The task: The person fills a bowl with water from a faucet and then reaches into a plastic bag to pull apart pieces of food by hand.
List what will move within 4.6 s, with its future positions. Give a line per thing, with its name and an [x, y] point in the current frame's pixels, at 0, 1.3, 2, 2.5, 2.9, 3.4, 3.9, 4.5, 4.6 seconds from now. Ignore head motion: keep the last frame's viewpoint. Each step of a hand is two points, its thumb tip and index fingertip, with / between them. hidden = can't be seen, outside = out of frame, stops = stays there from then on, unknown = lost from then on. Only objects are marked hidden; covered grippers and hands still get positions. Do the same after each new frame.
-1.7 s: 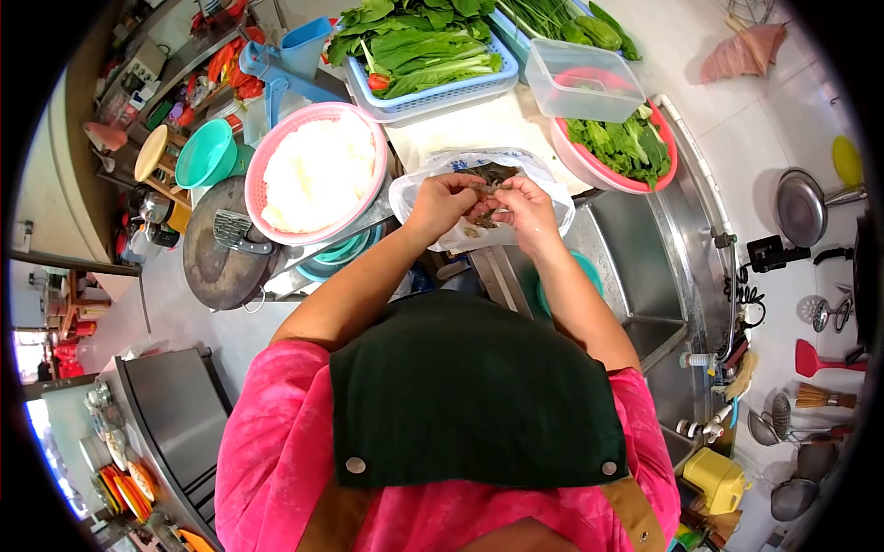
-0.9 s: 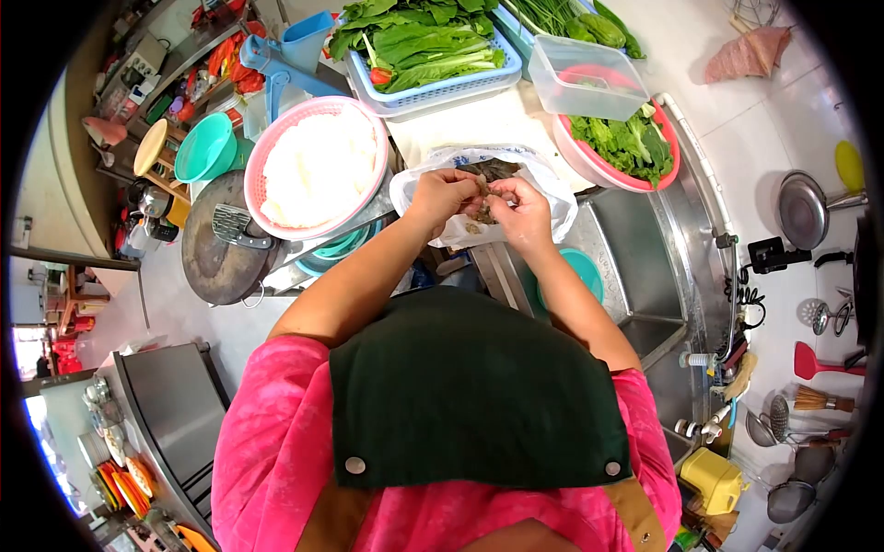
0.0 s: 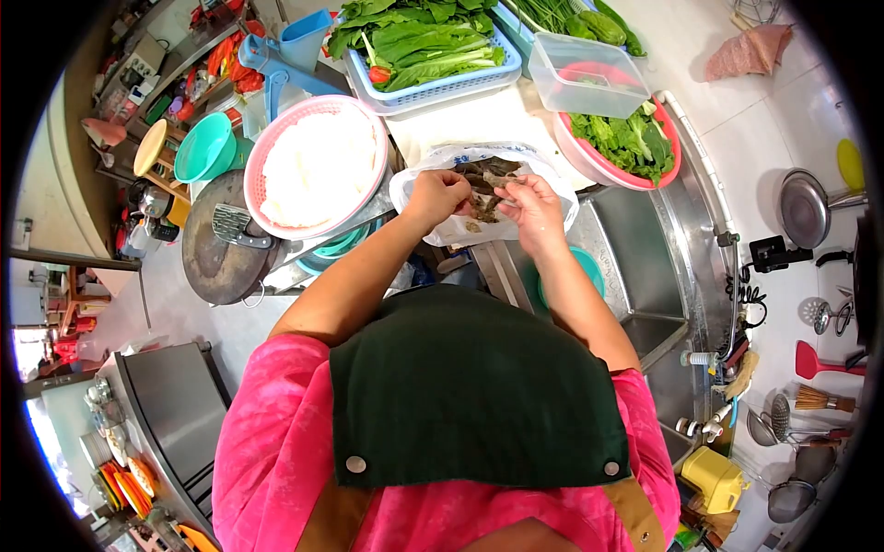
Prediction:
left hand: [467, 189]/[468, 192] [491, 201]/[488, 195] [491, 198]/[482, 194] [472, 212]/[467, 205] [489, 185]/[488, 188] [482, 191]/[482, 191] [474, 196]/[478, 184] [478, 204]/[475, 194] [479, 204]/[476, 194]
right hand: [512, 184]/[516, 182] [498, 188]/[494, 185] [509, 182]/[508, 178] [518, 182]/[516, 178] [500, 192]/[497, 188] [505, 193]/[501, 190] [517, 187]/[512, 189] [486, 202]/[486, 191] [488, 202]/[488, 195]

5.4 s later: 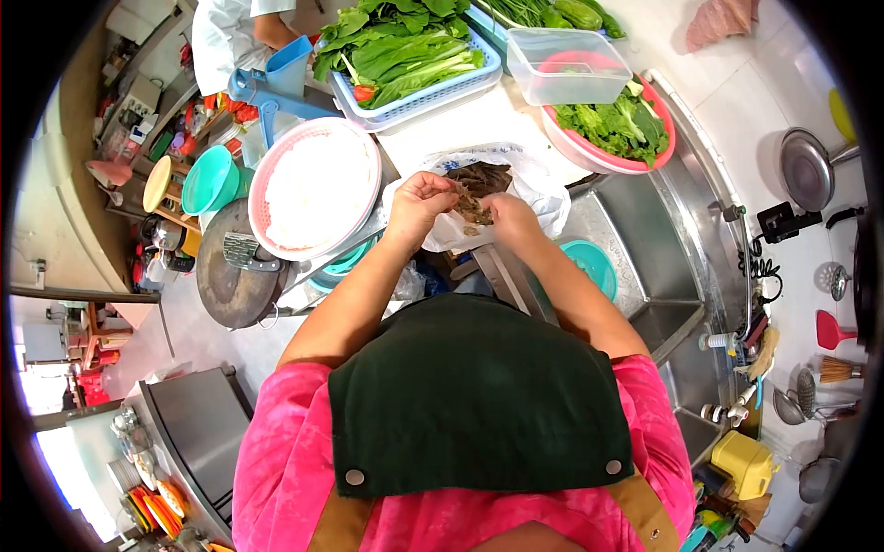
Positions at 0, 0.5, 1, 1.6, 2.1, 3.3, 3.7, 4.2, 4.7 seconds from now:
raw shrimp: [467, 201] [466, 191] [481, 190] [472, 194] [483, 187] [524, 189] [603, 259] hidden hidden
left hand: [453, 196]/[445, 186] [459, 201]/[459, 193] [464, 209]/[465, 179] [466, 205]/[468, 184] [462, 202]/[468, 182] [446, 209]/[454, 202] [463, 192]/[467, 186] [476, 201]/[470, 191] [475, 202]/[476, 188]
right hand: [486, 214]/[489, 208] [473, 203]/[470, 188] [493, 186]/[493, 188] [481, 195]/[477, 198] [496, 184]/[495, 183] [540, 189]/[543, 180] [613, 252]/[615, 250] [655, 225]/[653, 216] [487, 205]/[485, 194]

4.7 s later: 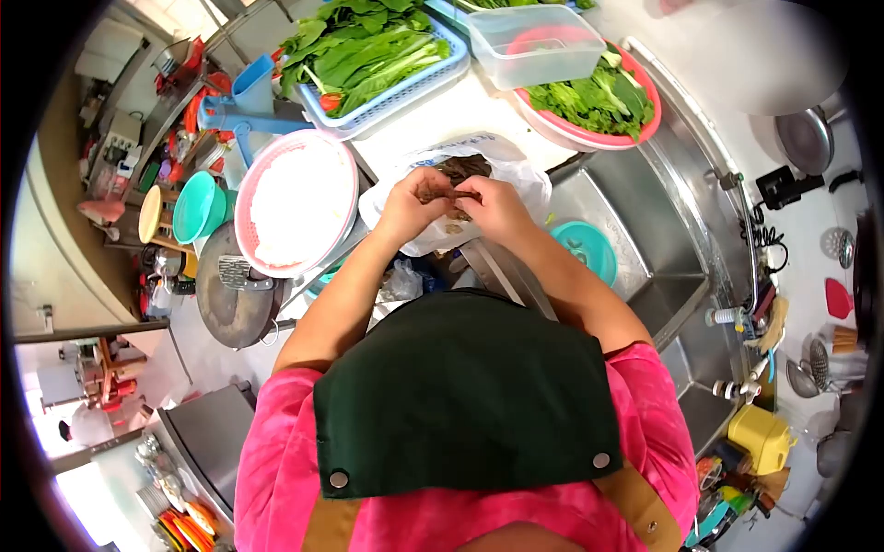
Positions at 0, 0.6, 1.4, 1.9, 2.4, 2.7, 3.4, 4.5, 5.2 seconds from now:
left hand: [449, 201]/[448, 187] [455, 196]/[448, 195] [453, 203]/[450, 203] [450, 204]/[441, 214] [447, 211]/[439, 218] [444, 209]/[441, 210] [456, 194]/[456, 188] [458, 192]/[458, 188] [454, 205]/[461, 182]
right hand: [462, 203]/[458, 192] [471, 196]/[467, 189] [469, 201]/[468, 194] [473, 205]/[472, 204] [480, 202]/[477, 198] [487, 193]/[483, 186] [466, 195]/[464, 183] [471, 191]/[468, 188] [473, 187]/[470, 191]

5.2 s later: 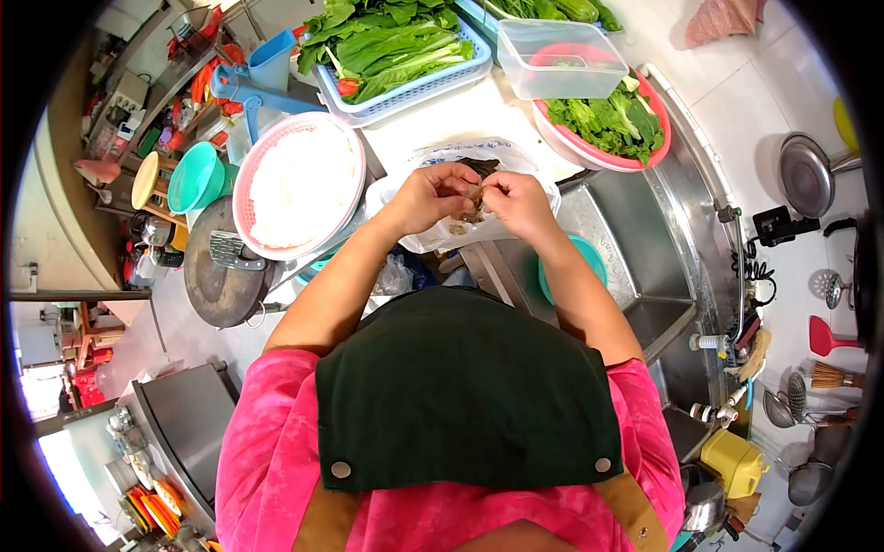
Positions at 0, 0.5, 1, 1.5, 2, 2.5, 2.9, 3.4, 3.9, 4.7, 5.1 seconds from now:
raw shrimp: [477, 195] [475, 194] [458, 185] [460, 183] [470, 193] [463, 194] [458, 204] [464, 196] [472, 194] [461, 196] [463, 192]
left hand: [466, 206]/[476, 184] [464, 206]/[469, 189] [455, 184]/[458, 181] [456, 186]/[458, 181] [464, 200]/[472, 191] [454, 208]/[451, 199] [458, 200]/[461, 204] [463, 203]/[464, 197] [464, 210]/[468, 201] [463, 204]/[464, 206] [460, 203]/[463, 195]
right hand: [487, 191]/[483, 195] [484, 190]/[479, 190] [462, 206]/[461, 203] [470, 204]/[471, 201] [474, 191]/[472, 189] [468, 193]/[466, 188] [464, 205]/[459, 191] [471, 198]/[470, 192] [478, 192]/[472, 188] [467, 196]/[467, 189] [471, 202]/[473, 198]

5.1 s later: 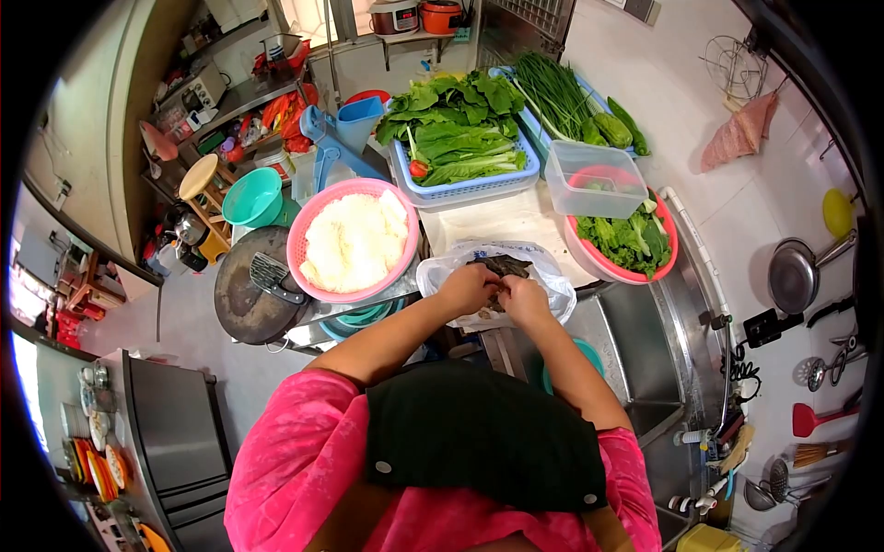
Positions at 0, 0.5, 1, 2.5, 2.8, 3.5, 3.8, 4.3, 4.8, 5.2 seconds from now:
left hand: [495, 291]/[498, 285] [494, 291]/[497, 285] [490, 284]/[493, 276] [497, 279]/[501, 276] [498, 282]/[496, 279] [485, 263]/[486, 264] [481, 280]/[481, 278] [486, 282]/[485, 277] [489, 283]/[490, 277] [501, 290]/[500, 285]
right hand: [504, 293]/[505, 290] [502, 291]/[498, 289] [508, 280]/[503, 281] [502, 279]/[498, 276] [503, 284]/[500, 281] [507, 279]/[505, 277] [506, 284]/[507, 271] [505, 284]/[503, 280] [501, 285]/[500, 275] [512, 287]/[510, 282]

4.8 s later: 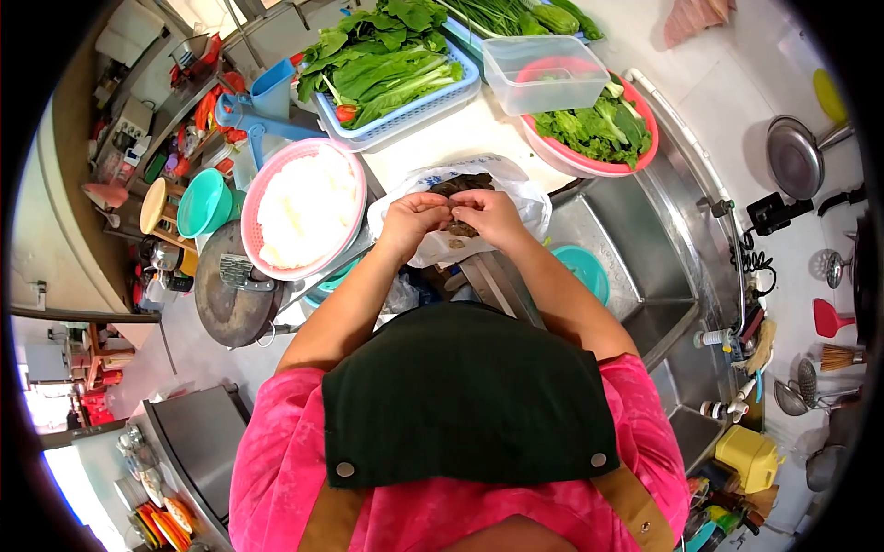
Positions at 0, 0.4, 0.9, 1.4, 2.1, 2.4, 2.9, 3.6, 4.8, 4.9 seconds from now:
raw shrimp: [452, 207] [463, 212] [475, 208] [590, 264] hidden hidden hidden hidden hidden hidden
raw shrimp: hidden hidden hidden hidden [469, 197] [457, 198] [461, 203] [467, 212] [462, 220] [462, 218]
left hand: [445, 211]/[445, 204] [458, 215]/[457, 210] [455, 219]/[453, 216] [439, 219]/[432, 219] [460, 204]/[455, 197] [455, 203]/[454, 192] [458, 209]/[451, 203] [459, 216]/[453, 217] [449, 224]/[446, 223] [446, 224]/[443, 223]
right hand: [460, 210]/[456, 198] [470, 209]/[468, 204] [485, 205]/[480, 204] [592, 266]/[599, 259] [490, 205]/[484, 192] [462, 204]/[465, 196] [470, 209]/[473, 206] [477, 218]/[481, 222] [490, 224]/[491, 223] [490, 221]/[492, 221]

